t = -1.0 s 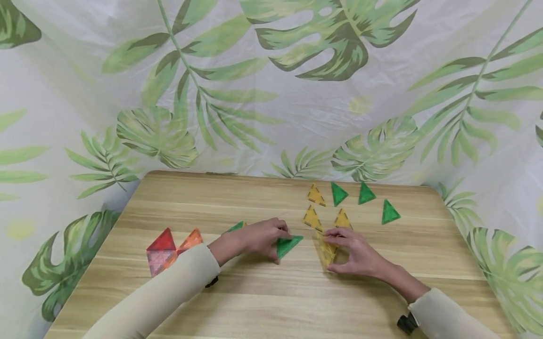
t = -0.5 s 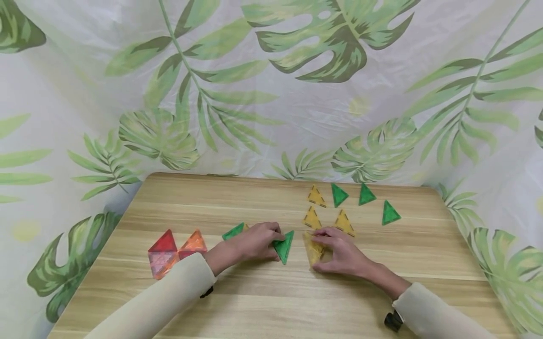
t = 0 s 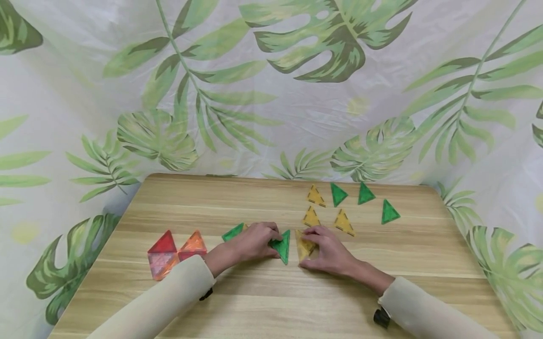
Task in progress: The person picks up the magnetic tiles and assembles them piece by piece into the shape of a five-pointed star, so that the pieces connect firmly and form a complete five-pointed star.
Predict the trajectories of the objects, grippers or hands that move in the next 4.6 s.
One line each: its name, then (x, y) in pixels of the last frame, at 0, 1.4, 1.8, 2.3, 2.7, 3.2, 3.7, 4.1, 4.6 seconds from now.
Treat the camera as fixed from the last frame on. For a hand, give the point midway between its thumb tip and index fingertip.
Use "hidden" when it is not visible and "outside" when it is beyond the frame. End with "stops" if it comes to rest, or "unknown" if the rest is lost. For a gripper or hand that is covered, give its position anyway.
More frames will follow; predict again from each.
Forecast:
yellow triangular magnetic tile: (304, 247) (293, 244) stops
yellow triangular magnetic tile: (311, 218) (311, 218) (311, 218) (311, 218) (312, 219) (312, 220) (311, 220) (305, 218) (284, 214)
green triangular magnetic tile: (389, 213) (389, 213) (389, 213) (389, 213) (389, 213) (389, 213) (388, 212) (387, 212) (360, 208)
left hand: (272, 247) (273, 241) (290, 222) (303, 218) (304, 217) (303, 218) (302, 217) (295, 214) (273, 209)
right hand: (290, 249) (287, 243) (323, 230) (367, 216) (373, 214) (371, 213) (370, 213) (370, 212) (345, 209)

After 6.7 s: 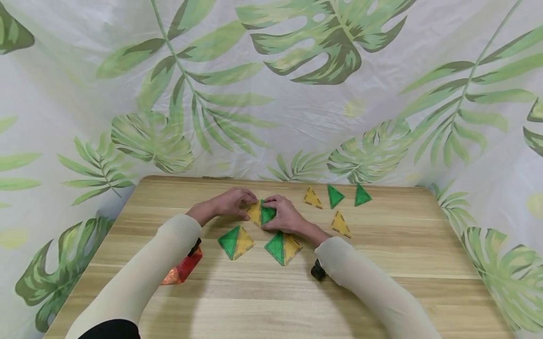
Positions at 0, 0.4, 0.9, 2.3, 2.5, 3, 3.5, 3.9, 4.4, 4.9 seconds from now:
yellow triangular magnetic tile: (311, 198) (311, 198) (311, 198) (312, 198) (312, 199) (312, 199) (312, 204) (307, 207) (296, 216) (289, 220)
green triangular magnetic tile: (361, 197) (361, 197) (361, 197) (362, 196) (362, 196) (361, 197) (362, 198) (361, 197) (339, 205) (316, 216)
left hand: (244, 209) (245, 209) (260, 202) (302, 197) (302, 196) (302, 195) (301, 199) (295, 203) (287, 210) (280, 213)
right hand: (252, 215) (251, 215) (272, 212) (346, 196) (346, 196) (345, 196) (346, 198) (345, 198) (322, 205) (300, 217)

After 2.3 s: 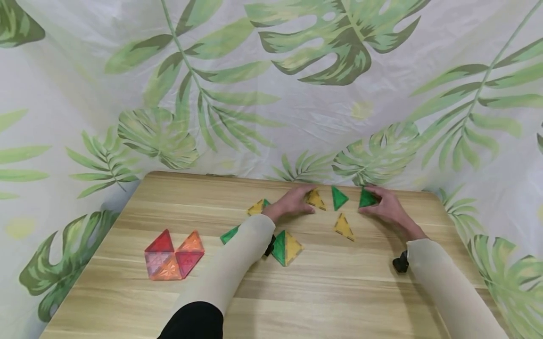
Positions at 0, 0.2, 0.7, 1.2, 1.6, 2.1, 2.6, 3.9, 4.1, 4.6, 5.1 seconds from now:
yellow triangular magnetic tile: (316, 200) (316, 200) (316, 200) (315, 205) (310, 209) (299, 217) (292, 221) stops
green triangular magnetic tile: (367, 199) (367, 199) (366, 200) (366, 201) (366, 200) (343, 208) (319, 218) (308, 223) (308, 222) (304, 215) (304, 215)
left hand: (305, 197) (306, 197) (306, 196) (304, 200) (299, 204) (290, 210) (283, 213) (286, 215) (286, 214) (303, 216) (325, 223)
right hand: (350, 198) (350, 198) (350, 198) (350, 200) (349, 200) (326, 207) (303, 218) (291, 223) (293, 221) (326, 201) (331, 196)

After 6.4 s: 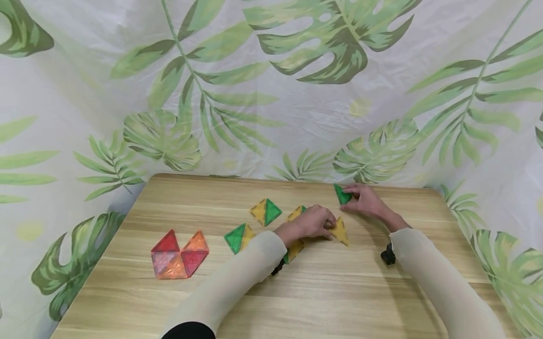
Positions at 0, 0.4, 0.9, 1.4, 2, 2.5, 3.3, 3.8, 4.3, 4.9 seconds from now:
green triangular magnetic tile: (342, 196) (346, 198) (356, 204) (360, 222) (350, 239) (346, 239) stops
left hand: (324, 231) (328, 228) (329, 229) (325, 230) (322, 231) (322, 232) (298, 219) (252, 217) (207, 227) (170, 249)
right hand: (331, 198) (335, 200) (346, 207) (348, 226) (338, 243) (333, 243) (317, 234) (269, 238) (228, 247) (194, 256)

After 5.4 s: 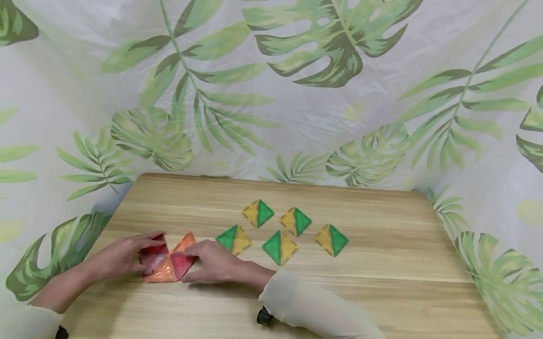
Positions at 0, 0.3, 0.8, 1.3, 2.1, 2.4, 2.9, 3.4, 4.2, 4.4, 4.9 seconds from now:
red, pink and orange magnetic tile assembly: (170, 259) (173, 269) (187, 292) (230, 306) (287, 298) (288, 297) (288, 297) (288, 297) (289, 298) (289, 296) (290, 291)
left hand: (152, 255) (154, 264) (170, 283) (209, 299) (263, 292) (261, 284) (257, 281) (259, 282) (262, 275) (262, 272) (264, 268)
right hand: (170, 266) (177, 278) (197, 300) (234, 309) (287, 297) (294, 287) (290, 285) (289, 283) (292, 275) stops

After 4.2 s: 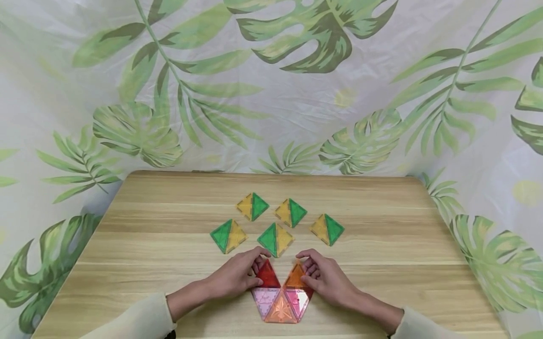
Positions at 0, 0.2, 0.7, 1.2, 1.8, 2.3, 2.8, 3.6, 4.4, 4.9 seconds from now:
red, pink and orange magnetic tile assembly: (282, 293) (281, 292) (282, 286) (283, 284) (281, 280) (282, 278) (284, 280) (286, 282) (286, 288) (286, 287)

